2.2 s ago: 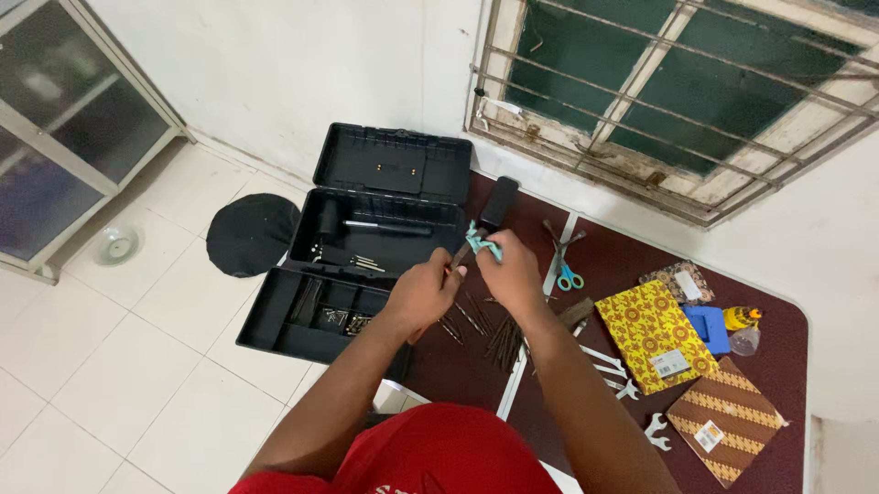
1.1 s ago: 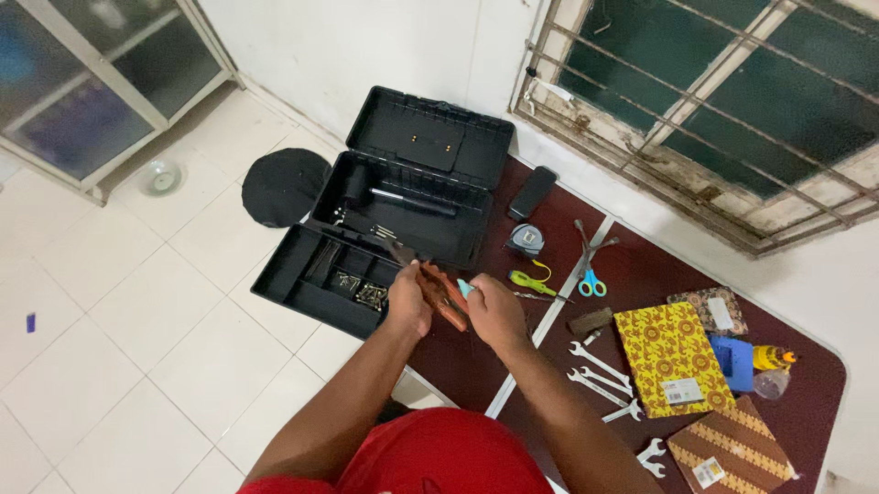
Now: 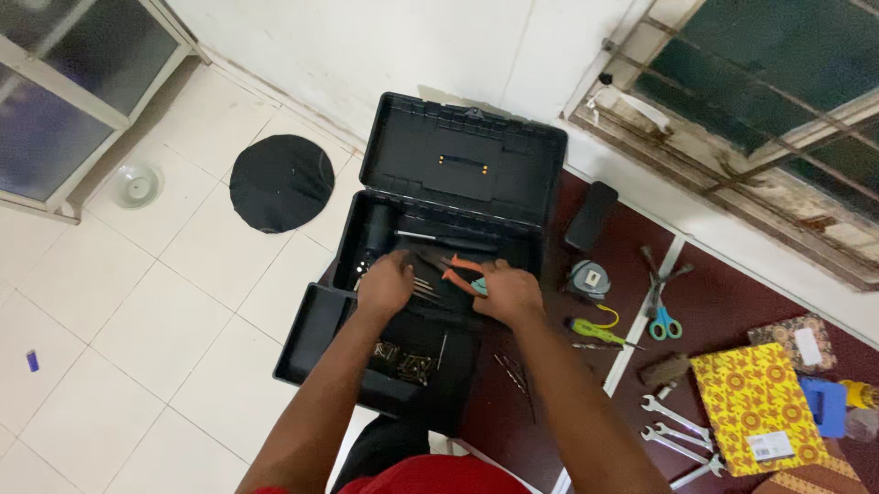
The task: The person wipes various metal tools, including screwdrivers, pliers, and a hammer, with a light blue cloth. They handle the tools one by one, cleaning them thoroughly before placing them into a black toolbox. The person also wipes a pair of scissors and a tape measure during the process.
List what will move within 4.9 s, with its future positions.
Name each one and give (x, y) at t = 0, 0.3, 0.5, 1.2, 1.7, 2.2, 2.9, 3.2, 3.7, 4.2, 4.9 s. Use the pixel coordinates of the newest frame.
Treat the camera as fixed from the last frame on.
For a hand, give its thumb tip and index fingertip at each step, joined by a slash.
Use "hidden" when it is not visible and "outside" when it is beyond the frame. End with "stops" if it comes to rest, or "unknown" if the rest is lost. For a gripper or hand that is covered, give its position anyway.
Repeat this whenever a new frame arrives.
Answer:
orange-handled pliers: (452, 269) (442, 262) (436, 257) (449, 254) (434, 253) stops
light blue cloth: (481, 285) (469, 277) (465, 274) (527, 296) (644, 361) (686, 316) (663, 279) (671, 286) (663, 320) (767, 353) (862, 409)
Y-shaped metal socket wrench: (658, 281) (658, 281) (658, 281) (658, 281) (658, 281) (658, 281) (654, 269) (651, 274) (663, 301) (763, 372) (836, 445)
left hand: (409, 267)/(403, 252) (410, 272)/(407, 262) (416, 277)/(412, 265) (460, 265)/(453, 257) (584, 324)/(568, 314) (618, 353)/(600, 342) (622, 300)/(605, 283) (617, 299)/(600, 285) (646, 285)/(639, 294) (727, 344)/(733, 345) (797, 412)/(799, 401)
right hand: (482, 306)/(490, 275) (470, 293)/(475, 255) (468, 282)/(471, 251) (527, 297)/(533, 297) (663, 351)/(660, 355) (681, 333)/(694, 321) (634, 292)/(645, 290) (644, 294)/(649, 292) (654, 334)/(657, 328) (759, 376)/(777, 332) outside

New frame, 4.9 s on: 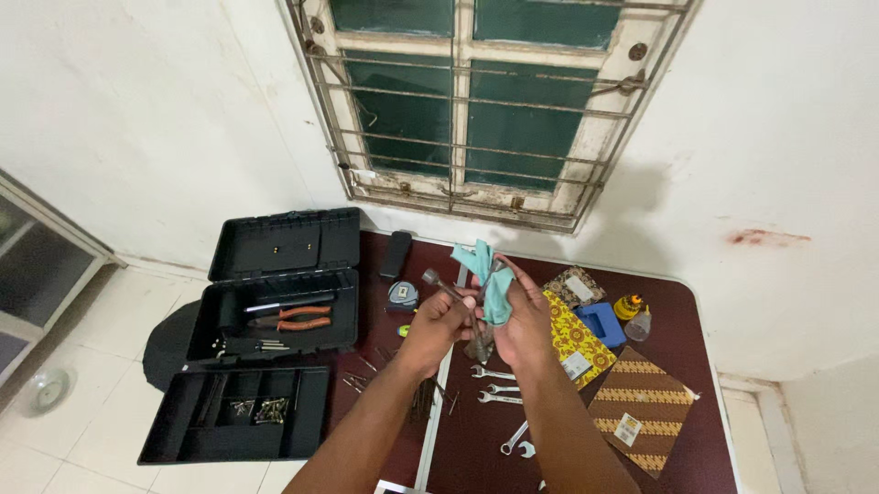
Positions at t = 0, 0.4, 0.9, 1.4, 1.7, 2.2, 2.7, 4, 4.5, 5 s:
light blue cloth: (489, 280) (517, 271) (481, 275) (431, 257) (446, 245) (419, 228) (406, 237) (385, 270) (396, 249) (390, 275)
Y-shaped metal socket wrench: (467, 301) (463, 296) (449, 282) (418, 270) (412, 278) (401, 237) (395, 238) (385, 239) (373, 230) (375, 240)
left hand: (469, 300)/(478, 297) (463, 300)/(468, 295) (454, 294)/(458, 288) (417, 289)/(428, 269) (414, 272)/(430, 291) (404, 254)/(418, 262) (390, 253)/(404, 247) (367, 229)/(374, 231) (359, 227)/(364, 227) (377, 240)/(386, 228)
right hand: (509, 274)/(495, 260) (534, 264)/(528, 248) (497, 268)/(491, 261) (434, 260)/(444, 236) (451, 248)/(459, 228) (423, 232)/(432, 218) (411, 234)/(408, 226) (386, 262)/(378, 253) (393, 273)/(394, 238) (392, 275)/(393, 253)

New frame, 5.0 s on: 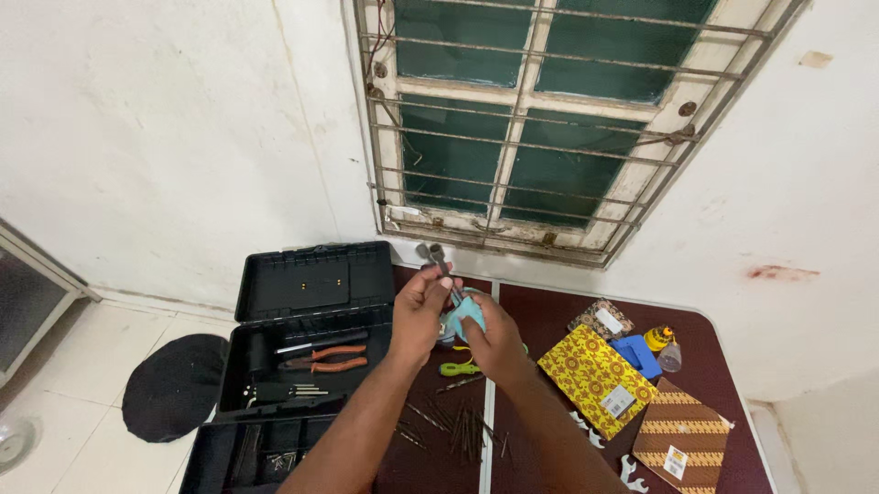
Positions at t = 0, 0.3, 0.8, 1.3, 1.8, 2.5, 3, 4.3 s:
light blue cloth: (463, 317) (487, 288) (478, 274) (485, 273) (501, 270) (498, 286) (474, 289) (491, 286)
Y-shaped metal socket wrench: (448, 281) (446, 288) (460, 288) (458, 291) (449, 293) (441, 299) (452, 292) (472, 310)
left hand: (447, 281)/(453, 269) (445, 286)/(448, 272) (464, 297)/(448, 276) (461, 297)/(459, 278) (453, 296)/(454, 279) (447, 305)/(449, 276) (459, 303)/(464, 283) (465, 308)/(476, 322)
right hand: (465, 317)/(465, 294) (496, 291)/(493, 263) (491, 277)/(487, 257) (494, 275)/(491, 249) (508, 271)/(504, 248) (501, 284)/(493, 279) (481, 308)/(473, 283) (492, 283)/(493, 265)

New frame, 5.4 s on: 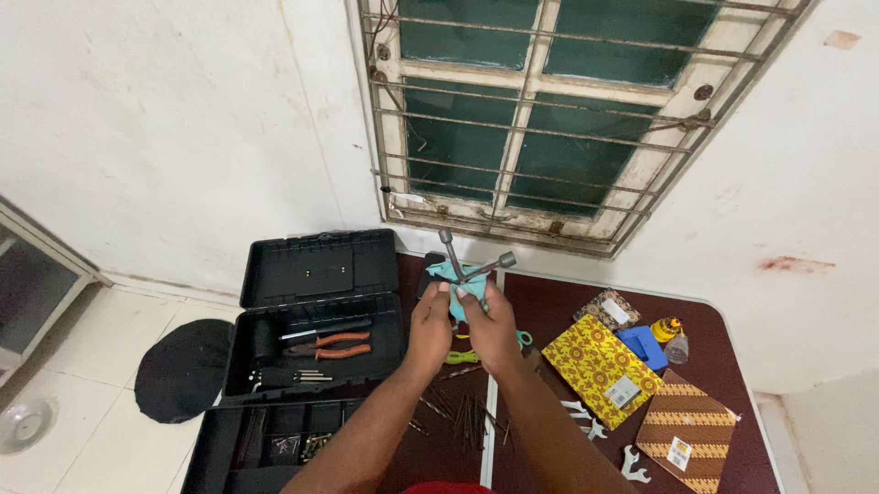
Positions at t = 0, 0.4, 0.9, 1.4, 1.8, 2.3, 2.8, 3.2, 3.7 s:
light blue cloth: (463, 287) (460, 293) (461, 319) (458, 328) (463, 331) (431, 300) (458, 314) (446, 314) (456, 337)
Y-shaped metal socket wrench: (461, 279) (461, 280) (455, 299) (452, 300) (424, 284) (443, 289) (439, 297) (419, 285) (432, 302)
left hand: (445, 288)/(459, 298) (457, 289)/(452, 309) (456, 282)/(470, 282) (444, 267)/(462, 257) (407, 250)/(424, 240) (409, 263)/(443, 258) (401, 261)/(438, 252) (377, 258)/(402, 243) (390, 273)/(426, 260)
right hand: (463, 293)/(457, 287) (467, 296)/(460, 287) (462, 310)/(450, 304) (466, 312)/(444, 312) (468, 324)/(460, 326) (443, 331)/(438, 286) (462, 317)/(450, 311) (452, 334)/(451, 305) (452, 326)/(444, 330)

